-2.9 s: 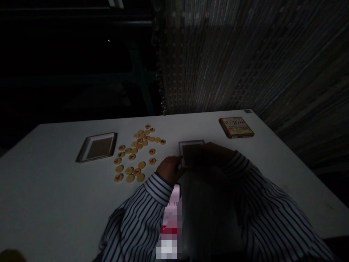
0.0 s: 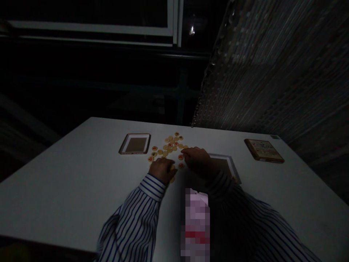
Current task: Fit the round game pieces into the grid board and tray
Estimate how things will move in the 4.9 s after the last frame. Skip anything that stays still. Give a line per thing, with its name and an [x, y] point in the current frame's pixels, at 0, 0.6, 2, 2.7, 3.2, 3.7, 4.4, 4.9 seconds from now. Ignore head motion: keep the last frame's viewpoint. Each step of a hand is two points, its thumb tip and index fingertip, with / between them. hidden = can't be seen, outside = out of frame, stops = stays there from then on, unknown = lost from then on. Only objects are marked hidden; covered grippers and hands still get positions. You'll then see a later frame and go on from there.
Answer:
round wooden game piece: [173, 167] [172, 164] [175, 160] [175, 159] [180, 160] [200, 160] [207, 159] [209, 158]
left hand: [175, 170]/[174, 162] [174, 165]/[174, 161] [173, 157]/[175, 158] [174, 158]/[174, 157] [182, 161]/[179, 158] [200, 161]/[196, 159] [206, 160]/[205, 159] [201, 162]/[200, 161]
right hand: [185, 155]/[182, 152] [184, 161]/[180, 158] [177, 163]/[174, 158] [177, 163]/[174, 157] [183, 164]/[179, 159] [200, 166]/[196, 156] [207, 166]/[203, 156] [212, 162]/[208, 158]

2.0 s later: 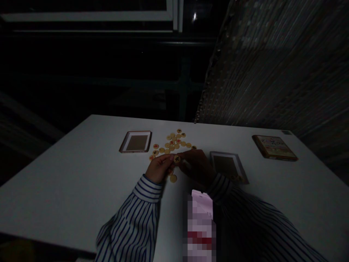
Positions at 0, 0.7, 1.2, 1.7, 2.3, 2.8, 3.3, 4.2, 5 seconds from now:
round wooden game piece: [177, 159] [177, 158] [183, 160] [204, 159] [211, 159] [214, 158] hidden hidden hidden
left hand: [175, 157]/[177, 157] [176, 158]/[176, 156] [184, 162]/[181, 158] [204, 161]/[199, 159] [210, 160]/[209, 159] [205, 162]/[204, 160] [205, 166]/[204, 164] [205, 170]/[207, 167] [205, 171]/[205, 167]
right hand: [179, 163]/[176, 157] [179, 163]/[176, 157] [185, 165]/[181, 158] [204, 166]/[199, 155] [212, 166]/[207, 155] [218, 161]/[213, 157] [223, 164]/[220, 163] [222, 172]/[222, 171] unknown

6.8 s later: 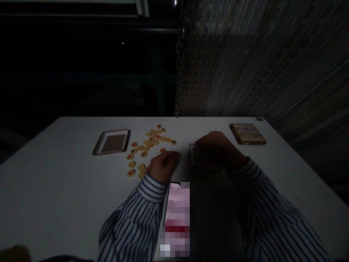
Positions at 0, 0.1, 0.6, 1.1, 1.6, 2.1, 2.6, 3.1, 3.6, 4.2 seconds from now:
round wooden game piece: [141, 175] [141, 175] [141, 175] [141, 175] [141, 175] [141, 175] [133, 170] [134, 169] [137, 171] [138, 169]
left hand: [176, 157]/[177, 154] [174, 154]/[174, 152] [150, 150]/[150, 145] [127, 162]/[127, 158] [142, 179]/[139, 170] [144, 178]/[140, 171] [135, 174]/[133, 166] [135, 174]/[135, 166] stops
right hand: [202, 148]/[197, 146] [203, 145]/[197, 142] [207, 140]/[202, 136] [179, 150]/[175, 147] [154, 165]/[155, 163] [148, 166]/[146, 164] [149, 166]/[146, 164] [144, 171]/[138, 166] [142, 173]/[139, 170] [142, 170]/[141, 169]

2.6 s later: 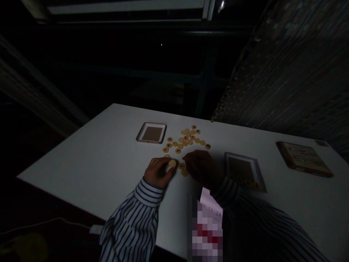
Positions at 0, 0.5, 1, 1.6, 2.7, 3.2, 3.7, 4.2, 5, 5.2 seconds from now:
round wooden game piece: [172, 164] [174, 163] [177, 166] [177, 164] [187, 157] hidden hidden hidden hidden hidden
round wooden game piece: hidden hidden hidden hidden [175, 163] [175, 163] [176, 157] [177, 154] [179, 157] [179, 158]
left hand: [173, 168]/[172, 160] [175, 168]/[173, 161] [176, 168]/[177, 162] [175, 168]/[175, 163] [175, 166]/[177, 159] [175, 166]/[177, 161] [176, 161]/[175, 154] [176, 157]/[176, 154] [178, 161]/[176, 153] [179, 164]/[179, 155]
right hand: [187, 164]/[184, 161] [184, 168]/[178, 162] [182, 169]/[179, 165] [182, 167]/[179, 165] [189, 158]/[189, 157] [188, 160]/[189, 159] [187, 158]/[185, 153] [185, 161]/[182, 155] [182, 159]/[181, 159] [182, 158]/[181, 160]

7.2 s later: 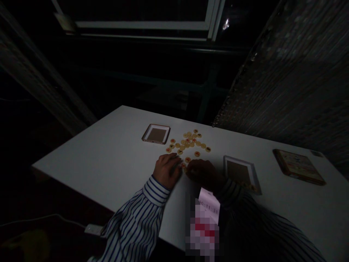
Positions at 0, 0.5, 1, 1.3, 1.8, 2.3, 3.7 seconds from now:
round wooden game piece: [185, 170] [188, 166] [189, 166] [188, 166] [197, 164] [217, 159] [224, 158]
left hand: [179, 167]/[182, 159] [189, 172]/[188, 163] [189, 172]/[189, 165] [190, 171]/[188, 164] [197, 168]/[197, 160] [217, 164]/[217, 156] [223, 159]/[222, 158]
right hand: [188, 172]/[189, 171] [193, 165]/[192, 167] [192, 165]/[192, 168] [197, 160]/[195, 163] [222, 154]/[217, 155] [234, 161]/[230, 161] [228, 163]/[224, 157]

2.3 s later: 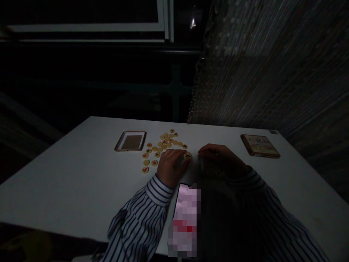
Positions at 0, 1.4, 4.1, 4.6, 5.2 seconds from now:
round wooden game piece: [187, 156] [195, 153] hidden hidden hidden
left hand: [188, 160]/[187, 153] [194, 154]/[195, 153] [198, 170]/[199, 165] [198, 169]/[199, 165] [197, 167]/[198, 165]

